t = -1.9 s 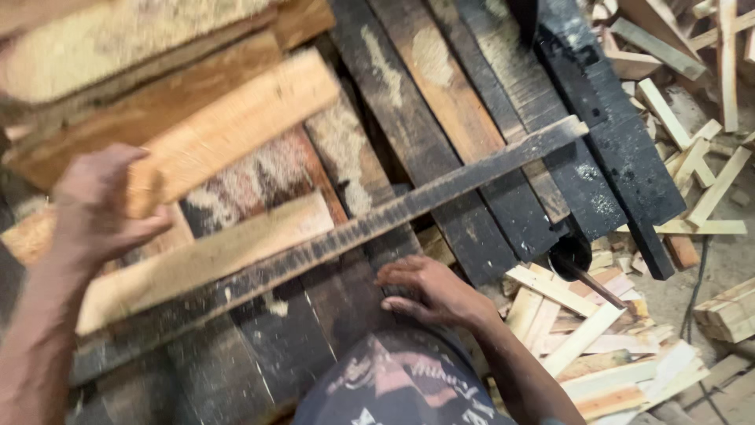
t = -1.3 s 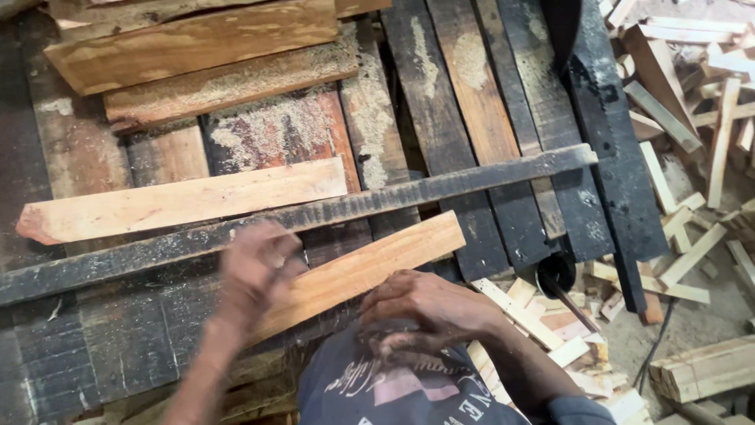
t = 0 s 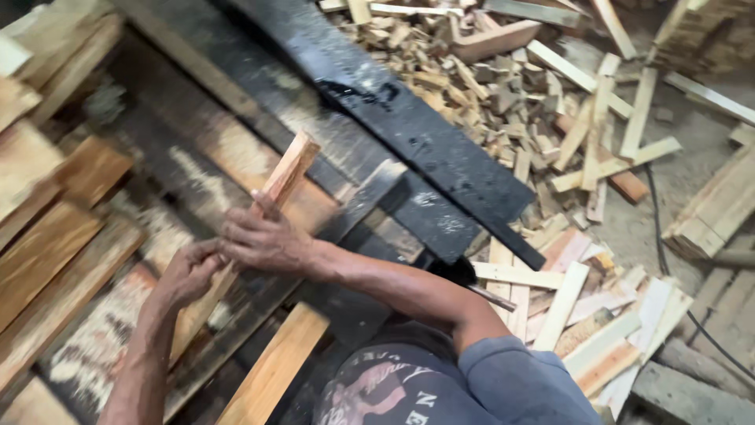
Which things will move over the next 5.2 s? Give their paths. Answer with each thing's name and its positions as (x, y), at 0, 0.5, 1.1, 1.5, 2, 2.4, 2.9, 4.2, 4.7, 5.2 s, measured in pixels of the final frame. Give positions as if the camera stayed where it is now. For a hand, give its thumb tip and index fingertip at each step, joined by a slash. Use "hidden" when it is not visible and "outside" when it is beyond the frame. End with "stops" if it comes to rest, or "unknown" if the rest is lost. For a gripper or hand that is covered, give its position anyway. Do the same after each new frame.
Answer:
pale plank with a reddish pointed end: (236, 250) (275, 185) (223, 175) (207, 192) (183, 231) (81, 154) (194, 204) (172, 185) (188, 153) (146, 187)
slatted sliding saw table with fence: (230, 342) (186, 335) (140, 317) (133, 345) (158, 334) (158, 334) (158, 334) (131, 344) (131, 304) (115, 367)
left hand: (228, 258)/(232, 256) (297, 247)/(242, 204) (253, 227)/(195, 190) (253, 235)/(196, 205) (240, 188)/(211, 186) (148, 171)/(145, 151) (258, 225)/(198, 206) (263, 231)/(202, 208) (240, 220)/(177, 188) (200, 238)/(186, 231)
right hand: (233, 254)/(219, 241) (280, 188)/(267, 183) (229, 178)/(214, 169) (227, 197)/(210, 175) (243, 183)/(240, 155) (152, 122)/(160, 83) (257, 180)/(246, 161) (237, 202)/(217, 174) (207, 193)/(197, 169) (190, 209)/(166, 194)

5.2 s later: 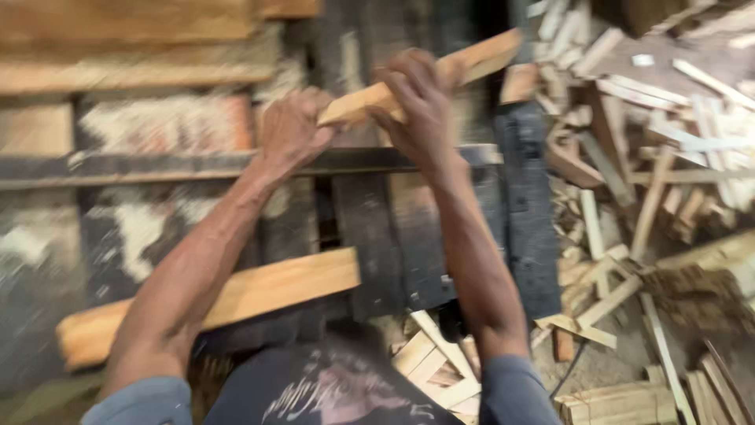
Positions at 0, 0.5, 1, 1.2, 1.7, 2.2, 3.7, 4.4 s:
orange wooden plank: (218, 302) (265, 286) (333, 145) (345, 129) (317, 134) (345, 96) (453, 138) (394, 154)
slatted sliding saw table with fence: (171, 168) (196, 152) (196, 152) (211, 154) (237, 141) (193, 142) (214, 150) (231, 142)
left hand: (338, 132)/(332, 115) (171, 100)/(174, 90) (354, 145)/(355, 119) (381, 131)/(387, 111) (381, 155)/(367, 100) (376, 156)/(358, 97) (399, 161)/(377, 103) (386, 158)/(381, 96)
right hand: (373, 112)/(379, 85) (286, 283)/(267, 235) (380, 159)/(379, 120) (395, 128)/(401, 99) (395, 121)/(406, 98) (390, 109)/(404, 84) (412, 125)/(427, 109) (396, 124)/(415, 89)

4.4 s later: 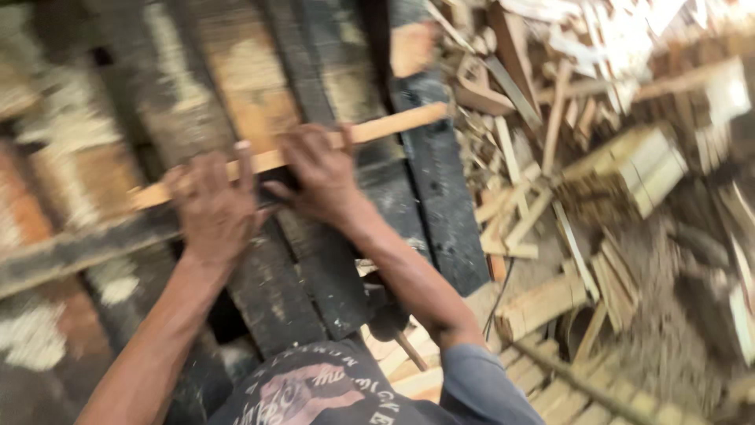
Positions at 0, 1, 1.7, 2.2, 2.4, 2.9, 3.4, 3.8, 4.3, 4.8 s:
orange wooden plank: (289, 155) (271, 87) hidden hidden hidden hidden hidden hidden hidden hidden
thick tan wooden plank: hidden outside outside (68, 140) (254, 165) (277, 148) (259, 114) (244, 97) (427, 149) (294, 130)
slatted sliding saw table with fence: (41, 262) outside outside (115, 379) (115, 379) (79, 260) outside outside (13, 249) (13, 249)
left hand: (274, 211)/(241, 147) (199, 225)/(184, 201) outside (58, 149)/outside (226, 169)/(219, 139) (252, 215)/(218, 137) (214, 178)/(184, 99) (216, 161)/(182, 78) (357, 185)/(323, 155) (315, 197)/(295, 161)
right hand: (272, 182)/(281, 137) (228, 252)/(219, 211) (193, 297)/(203, 277) (210, 240)/(205, 207) (255, 165)/(249, 132) (269, 151)/(265, 118) (255, 118)/(250, 94) (237, 105)/(231, 63) (444, 189)/(448, 150) (299, 135)/(311, 108)

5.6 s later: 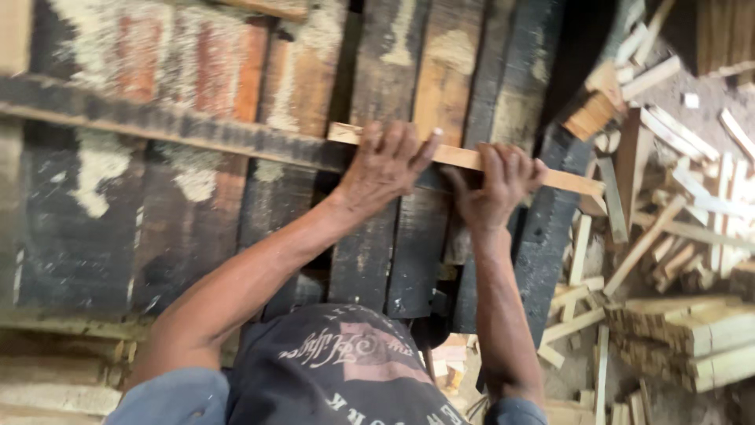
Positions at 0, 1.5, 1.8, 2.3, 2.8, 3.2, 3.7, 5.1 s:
thick tan wooden plank: (466, 158) (573, 100) hidden hidden hidden hidden hidden hidden
wide pinkish wooden plank: outside outside outside outside (499, 171) (509, 175) (499, 144) (524, 159)
slatted sliding saw table with fence: (183, 130) (262, 158) (262, 158) (262, 158) (262, 158) (193, 114) (182, 75) (241, 136)
black board with a handle: (549, 218) (549, 218) (549, 218) (570, 213) (583, 239) stops
left hand: (415, 169)/(435, 128) (408, 144)/(417, 117) outside outside (483, 180)/(494, 155) (472, 204)/(511, 160) (437, 181)/(478, 121) (498, 257)/(492, 233)
right hand: (437, 164)/(479, 144) (568, 323)/(615, 315) (557, 328)/(570, 330) (545, 381)/(520, 385) (543, 306)/(559, 307) (499, 178)/(525, 156) (510, 154)/(524, 135) (524, 167)/(569, 154)

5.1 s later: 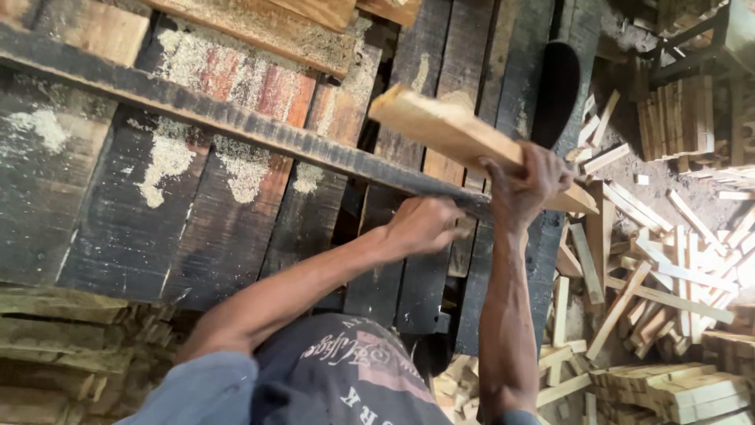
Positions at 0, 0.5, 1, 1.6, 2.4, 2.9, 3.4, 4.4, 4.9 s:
wide pinkish wooden plank: (481, 150) (467, 165) (472, 162) (451, 147) (455, 135) (517, 215) (500, 173) (464, 180) (447, 137)
slatted sliding saw table with fence: (248, 125) (248, 125) (245, 127) (272, 135) (239, 107) (255, 149) (255, 149) (254, 146) (284, 129)
left hand: (464, 237)/(459, 219) (427, 165)/(448, 137) (416, 169)/(443, 138) (416, 189)/(442, 130) (420, 175)/(432, 113) (470, 208)/(475, 205) (482, 260)/(480, 242) (435, 183)/(452, 155) (419, 167)/(432, 116)
right hand: (481, 157)/(515, 146) (451, 168)/(481, 156) (451, 162)/(481, 153) (456, 152)/(473, 137) (451, 143)/(476, 121) (550, 275)/(532, 246) (492, 175)/(525, 165) (445, 182)/(475, 172) (448, 142)/(474, 129)

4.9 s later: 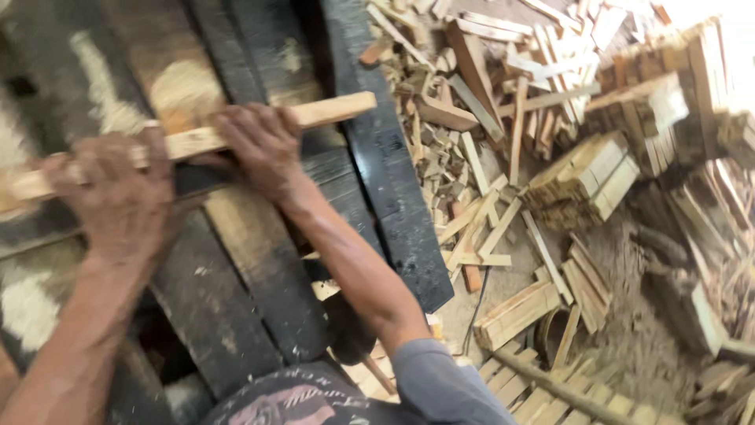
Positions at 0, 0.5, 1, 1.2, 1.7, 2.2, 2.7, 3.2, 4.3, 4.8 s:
wide pinkish wooden plank: (195, 143) (206, 106) outside hidden hidden hidden hidden hidden hidden hidden
yellowish plank with a bark-covered end: outside outside outside outside (72, 124) (217, 164) (159, 152) (153, 68) (334, 114) (329, 142)
slatted sliding saw table with fence: (24, 230) outside (93, 296) (93, 296) (93, 296) outside outside outside (5, 299) (0, 303)
left hand: (199, 192)/(143, 138) (213, 186)/(149, 72) outside unknown
right hand: (198, 151)/(216, 116) (204, 116)/(218, 68) (201, 317)/(207, 279) (206, 277)/(212, 259) (111, 231)/(105, 186) (294, 180)/(298, 153) (268, 174)/(282, 138) (257, 149)/(259, 86) (299, 169)/(298, 145) (280, 187)/(289, 160)

